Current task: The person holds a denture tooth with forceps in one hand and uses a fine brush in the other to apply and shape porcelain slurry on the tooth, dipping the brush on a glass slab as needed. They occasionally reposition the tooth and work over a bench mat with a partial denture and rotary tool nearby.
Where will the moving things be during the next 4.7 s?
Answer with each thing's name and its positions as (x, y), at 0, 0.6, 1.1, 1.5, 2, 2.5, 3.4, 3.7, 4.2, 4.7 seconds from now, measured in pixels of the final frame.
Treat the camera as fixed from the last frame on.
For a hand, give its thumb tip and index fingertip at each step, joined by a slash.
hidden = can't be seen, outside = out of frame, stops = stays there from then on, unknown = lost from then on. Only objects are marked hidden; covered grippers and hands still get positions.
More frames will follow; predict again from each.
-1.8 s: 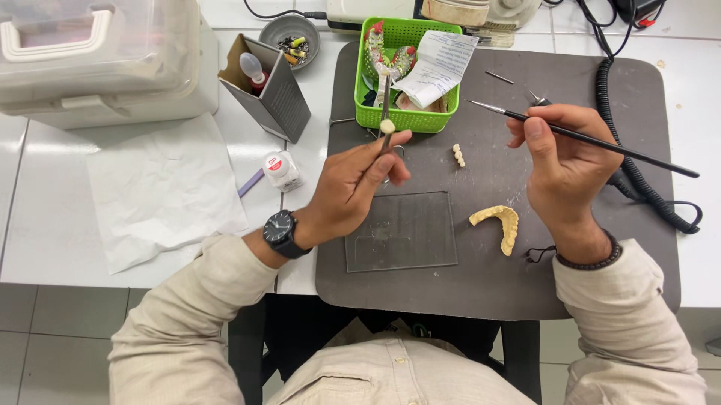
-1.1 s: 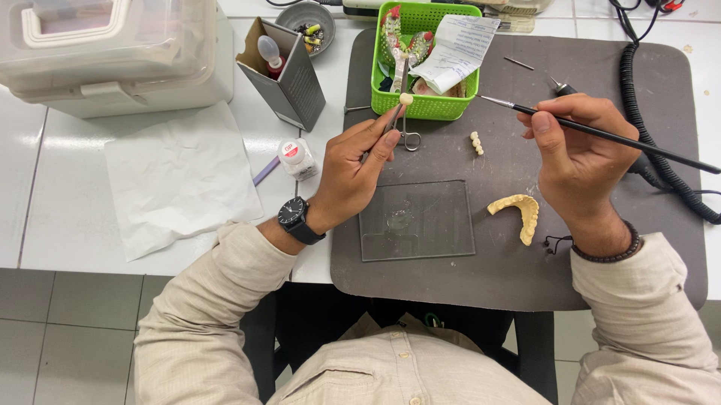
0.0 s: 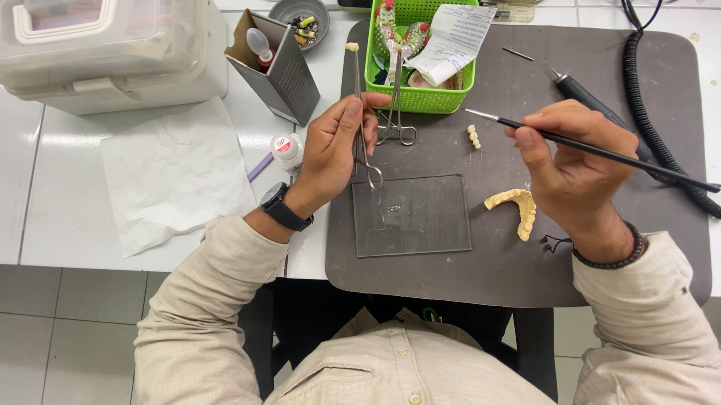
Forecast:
fine black-handled brush: (593, 150) (492, 175) (483, 179) (483, 182) (592, 162) (592, 195) (595, 175) (572, 177) (547, 208) (541, 210)
steel ring-handled forceps: (362, 121) (363, 110) (370, 114) (373, 114) (394, 130) (394, 134) (368, 132) (374, 127) (386, 134) (388, 136)
ivory denture tooth: (353, 47) (350, 59) (363, 63) (368, 64) (429, 125) (421, 138) (403, 135) (404, 138) (415, 152) (415, 155)
left hand: (355, 102)/(389, 102) (367, 110)/(386, 100) (373, 113)/(394, 107) (375, 113)/(396, 107) (408, 136)/(417, 104) (406, 143)/(421, 113) (389, 139)/(399, 107) (381, 130)/(392, 116) (384, 137)/(397, 125) (385, 139)/(400, 127)
right hand: (522, 128)/(534, 118) (445, 191)/(448, 194) (440, 196)/(444, 196) (440, 201)/(440, 200) (554, 153)/(548, 140) (532, 174)/(532, 162) (573, 164)/(550, 128) (526, 163)/(539, 148) (500, 191)/(505, 179) (491, 192)/(500, 180)

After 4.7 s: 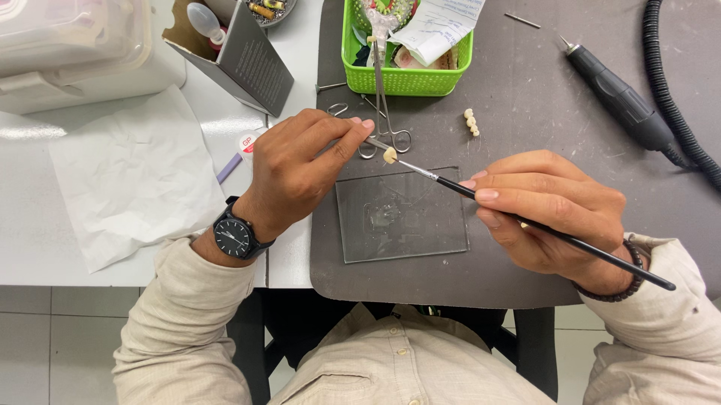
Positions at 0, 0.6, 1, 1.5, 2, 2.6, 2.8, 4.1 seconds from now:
fine black-handled brush: (536, 225) (536, 224) (532, 226) (538, 228) (541, 225) (487, 172) (486, 174) (524, 203)
steel ring-handled forceps: (356, 134) (356, 135) (356, 134) (356, 136) (356, 136) (332, 125) (333, 127) (353, 128)
ivory denture tooth: (390, 155) (390, 157) (389, 157) (389, 159) (389, 158) (370, 121) (372, 123) (388, 140)
left hand: (354, 137)/(370, 123) (354, 138)/(369, 124) (355, 138)/(371, 125) (353, 141)/(369, 125) (354, 139)/(370, 125) (352, 124)/(354, 105) (352, 125)/(357, 107) (352, 130)/(366, 114)
right hand: (478, 201)/(487, 189) (480, 197)/(486, 185) (476, 203)/(485, 192) (478, 201)/(487, 190) (487, 200)/(493, 186) (444, 189)/(444, 186) (445, 190)/(446, 187) (481, 183)/(485, 182)

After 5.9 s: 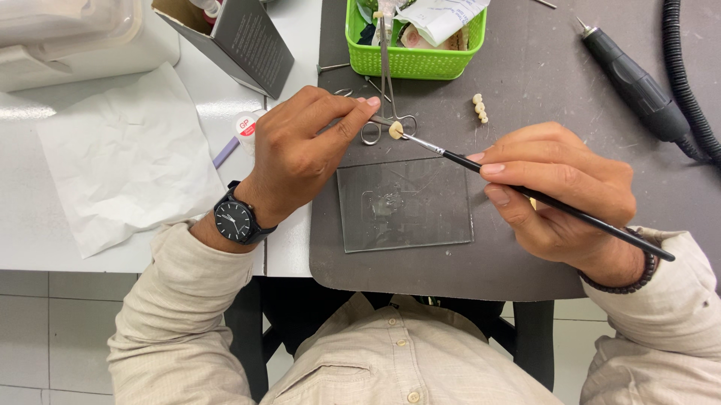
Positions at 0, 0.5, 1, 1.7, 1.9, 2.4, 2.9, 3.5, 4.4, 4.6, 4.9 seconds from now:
fine black-handled brush: (536, 196) (544, 199) (547, 197) (507, 163) (493, 163) (483, 173) (497, 171) (547, 185) (535, 190) (535, 192) (542, 192)
ivory denture tooth: (395, 130) (397, 131) (396, 132) (388, 118) (389, 117) (394, 117) (393, 117) (399, 122) stops
right hand: (487, 176)/(492, 166) (494, 172)/(498, 165) (494, 170)/(498, 161) (455, 175)/(457, 176) (446, 175)/(451, 178) (438, 187)/(440, 186) (450, 187)/(446, 184) (496, 162)/(509, 154) (483, 169)/(495, 158) (482, 171)/(494, 160) (488, 169)/(500, 159)

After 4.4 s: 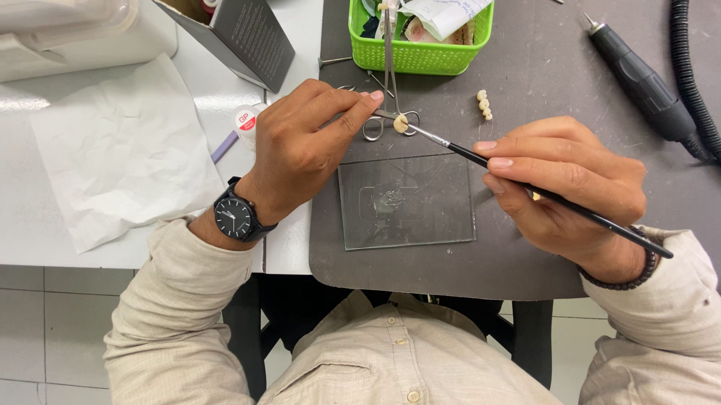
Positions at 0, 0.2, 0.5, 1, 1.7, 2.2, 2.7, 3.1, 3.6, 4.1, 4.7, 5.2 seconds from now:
fine black-handled brush: (539, 190) (539, 192) (545, 192) (547, 193) (552, 198) (545, 200) (544, 197) (545, 197) (546, 195) (554, 195) (558, 198) (552, 203)

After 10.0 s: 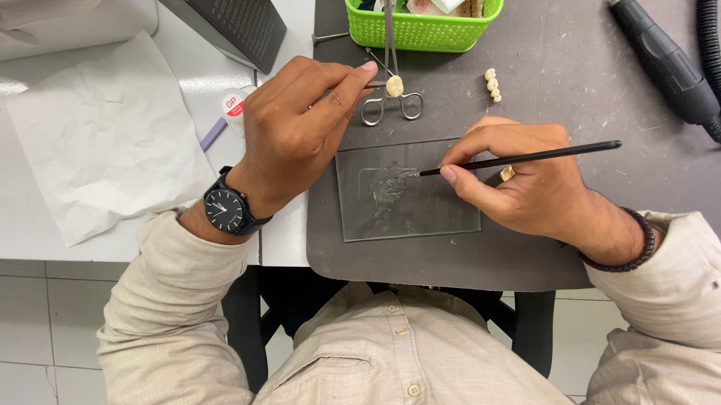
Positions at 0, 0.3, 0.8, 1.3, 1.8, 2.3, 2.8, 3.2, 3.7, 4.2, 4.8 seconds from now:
fine black-handled brush: (509, 160) (502, 166) (502, 165) (595, 133) (605, 149) (581, 150) (559, 155) (534, 169) (524, 175) (526, 173) (541, 178)
steel ring-handled forceps: (351, 89) (354, 89) (349, 90) (333, 66) (356, 98) (363, 96) (367, 110) (379, 131) (384, 136) (383, 138) (377, 135)
ivory denture tooth: (394, 87) (397, 88) (391, 86) outside outside (379, 19) (362, 35) (378, 65) (386, 72) (386, 75) (376, 76)
left hand: (358, 92)/(373, 66) (358, 92)/(374, 64) (361, 90)/(369, 64) (341, 68)/(349, 30) (353, 97)/(378, 67) (360, 100)/(389, 76) (367, 120)/(387, 87) (380, 141)/(396, 105) (385, 146)/(401, 113) (383, 148)/(399, 115) (381, 141)/(393, 109)
right hand: (450, 170)/(454, 163) (445, 178)/(448, 172) (445, 182)/(448, 176) (552, 135)/(555, 123) (583, 140)/(599, 118) (562, 150)/(586, 127) (537, 165)/(566, 147) (519, 178)/(538, 158) (512, 174)/(526, 160) (512, 177)/(528, 162) (529, 186)/(556, 168)

